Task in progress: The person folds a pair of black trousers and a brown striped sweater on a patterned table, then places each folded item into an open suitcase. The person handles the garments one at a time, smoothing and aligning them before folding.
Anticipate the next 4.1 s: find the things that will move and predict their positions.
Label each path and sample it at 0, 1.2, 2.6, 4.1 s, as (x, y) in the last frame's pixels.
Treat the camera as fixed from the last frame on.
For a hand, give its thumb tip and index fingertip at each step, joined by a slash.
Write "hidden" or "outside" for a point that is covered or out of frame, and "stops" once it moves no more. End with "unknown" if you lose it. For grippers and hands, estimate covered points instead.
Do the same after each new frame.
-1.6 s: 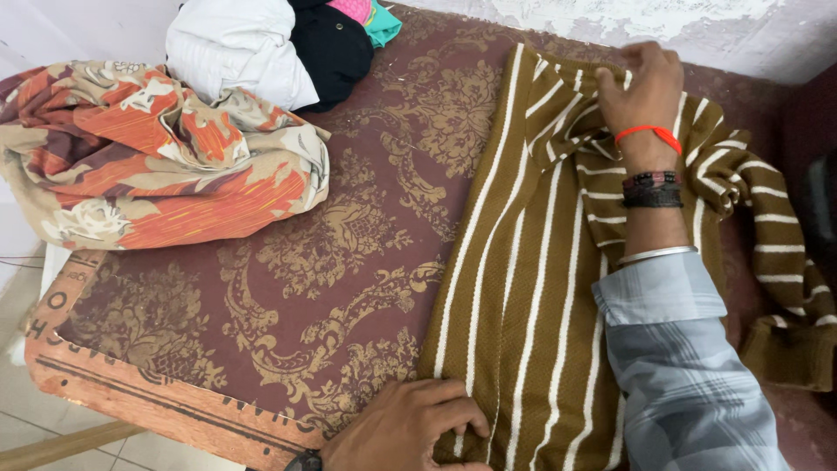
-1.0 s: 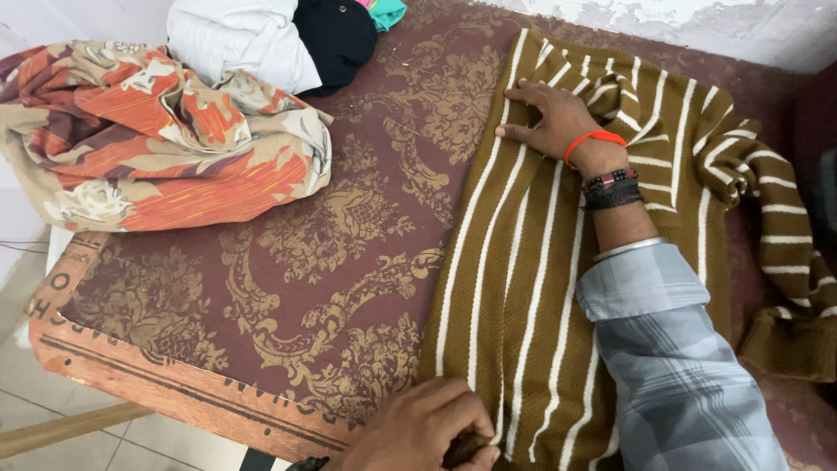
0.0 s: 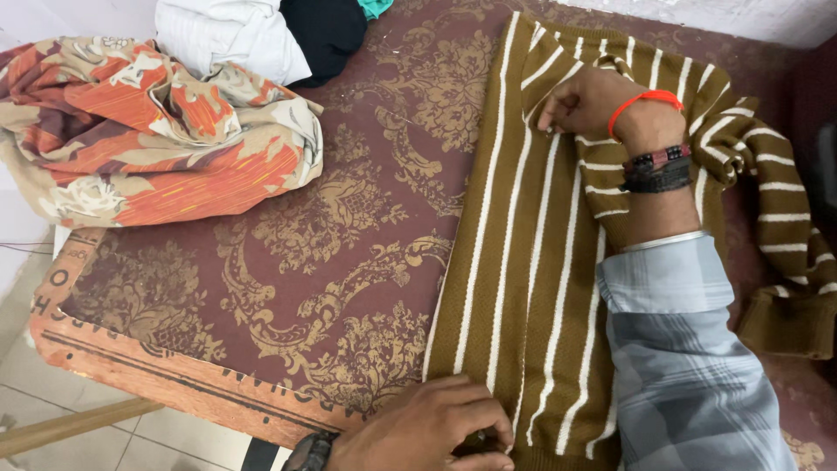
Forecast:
brown sweater with white stripes: (573, 246) (538, 243) (577, 257) (580, 239)
left hand: (511, 464)/(497, 439) (495, 439)/(507, 360) (550, 93)/(548, 51) (527, 75)/(523, 30)
right hand: (550, 113)/(543, 120) (484, 70)/(503, 30) (628, 201)/(673, 193) outside

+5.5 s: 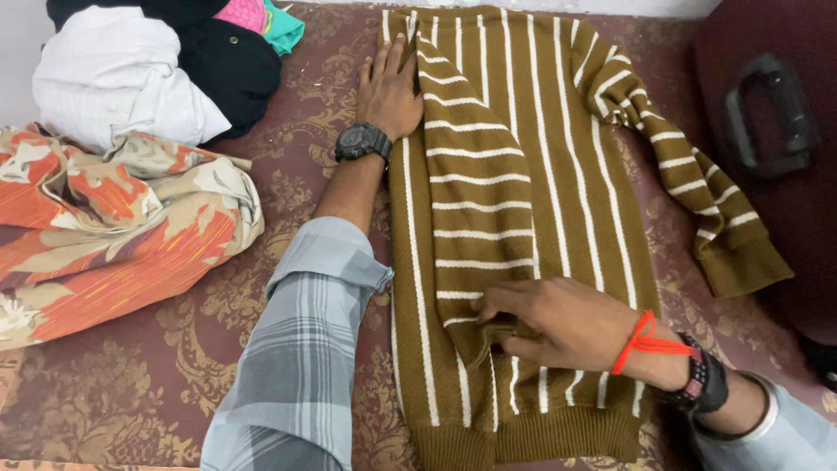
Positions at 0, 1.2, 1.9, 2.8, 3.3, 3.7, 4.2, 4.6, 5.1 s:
brown sweater with white stripes: (517, 225) (522, 231) (522, 235) (517, 248) (519, 244) (510, 241) (488, 243) (482, 238) (476, 243)
left hand: (421, 92)/(412, 51) (416, 61)/(397, 18) (421, 66)/(416, 43) (606, 172)/(611, 120) (347, 44)/(353, 30) (436, 46)/(429, 36) (509, 14)/(498, 7) (486, 42)/(471, 26) (466, 53)/(463, 48)
right hand: (509, 344)/(489, 317) (483, 403)/(450, 333) (687, 211)/(720, 205) (664, 163)/(609, 164) (605, 276)/(658, 260) (617, 336)/(622, 295) (562, 358)/(545, 309) (547, 462)/(534, 361) (539, 439)/(524, 407)

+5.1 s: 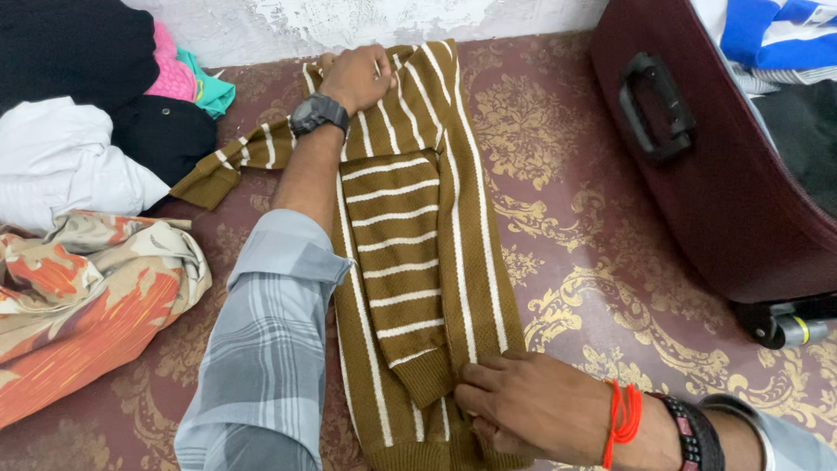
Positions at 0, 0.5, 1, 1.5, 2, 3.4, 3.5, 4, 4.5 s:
brown sweater with white stripes: (418, 255) (421, 253) (419, 252) (412, 264) (406, 269) (431, 278) (430, 275) (433, 256) (427, 262)
left hand: (388, 80)/(384, 76) (390, 59)/(381, 54) (430, 75)/(419, 46) (411, 128)/(411, 124) (397, 142)/(402, 119) (262, 175)/(246, 164) (262, 183)/(245, 167) (204, 132)/(196, 150) (156, 97)/(154, 105)
right hand: (493, 435)/(476, 406) (492, 468)/(483, 418) (487, 449)/(485, 416) (477, 449)/(477, 421) (455, 466)/(461, 439) (458, 155)/(450, 112) (460, 150)/(458, 102) (479, 106)/(481, 74) (495, 92)/(494, 59)

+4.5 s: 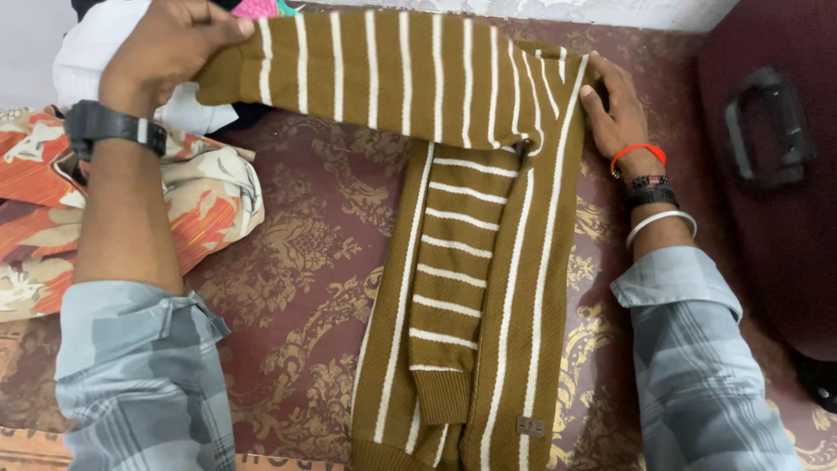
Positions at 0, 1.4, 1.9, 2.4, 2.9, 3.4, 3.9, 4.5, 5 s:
left hand: (243, 28)/(237, 36) (449, 82)/(441, 61) (526, 162)/(530, 158) (495, 170)/(492, 159) (499, 194)/(483, 201) (459, 84)/(443, 69) (440, 86)/(428, 74) (489, 177)/(461, 188) (488, 388)/(446, 377)
right hand: (586, 91)/(594, 55) (564, 99)/(573, 61) (549, 96)/(548, 65) (533, 106)/(548, 62) (547, 86)/(544, 59) (579, 81)/(578, 46) (545, 92)/(550, 62) (518, 104)/(521, 73) (483, 188)/(486, 130)

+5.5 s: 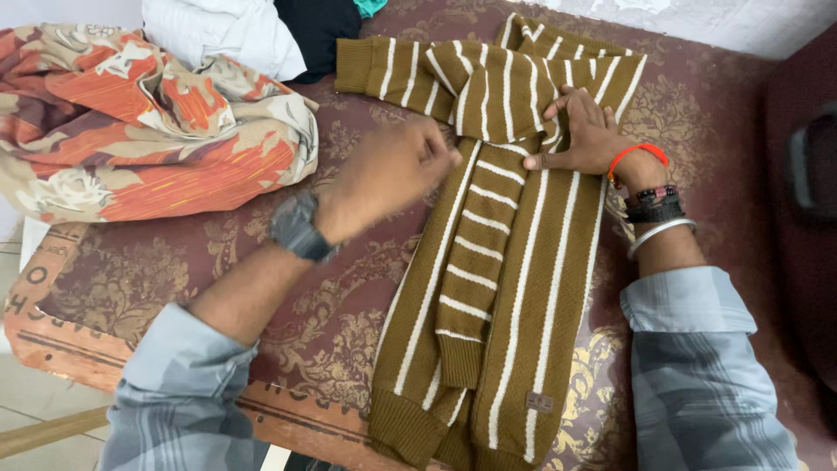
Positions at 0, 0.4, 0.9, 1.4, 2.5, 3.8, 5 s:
brown sweater with white stripes: (500, 238) (499, 238) (499, 237) (503, 236) (512, 239) (520, 234) (522, 236)
left hand: (451, 166)/(430, 167) (378, 90)/(328, 67) (363, 52)/(360, 49) (300, 34)/(259, 11) (494, 377)/(502, 349) (484, 428)/(506, 408) (513, 131)/(496, 148)
right hand: (529, 171)/(547, 119) (567, 111)/(570, 91) (571, 110)/(581, 74) (574, 104)/(582, 72) (594, 107)/(600, 92) (605, 96)/(607, 68) (590, 102)/(591, 73)

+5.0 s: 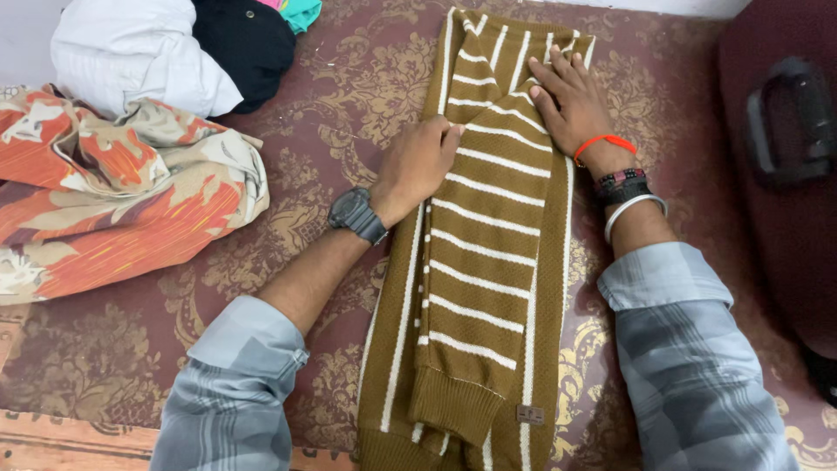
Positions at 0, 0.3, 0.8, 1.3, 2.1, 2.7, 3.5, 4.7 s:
brown sweater with white stripes: (487, 238) (478, 246) (478, 246) (478, 246) (478, 246) (472, 239) (484, 206) (486, 200)
left hand: (460, 134)/(446, 152) (512, 194)/(500, 140) (499, 426)/(504, 328) (386, 407)/(433, 360) (396, 412)/(445, 401) (379, 360)/(447, 332) (426, 261)/(436, 239) (423, 330)/(468, 260)
right hand: (534, 91)/(531, 60) (522, 98)/(528, 61) (509, 108)/(524, 63) (536, 195)/(532, 162) (513, 429)/(458, 387) (509, 378)/(468, 333) (544, 285)/(517, 281) (499, 355)/(497, 266)

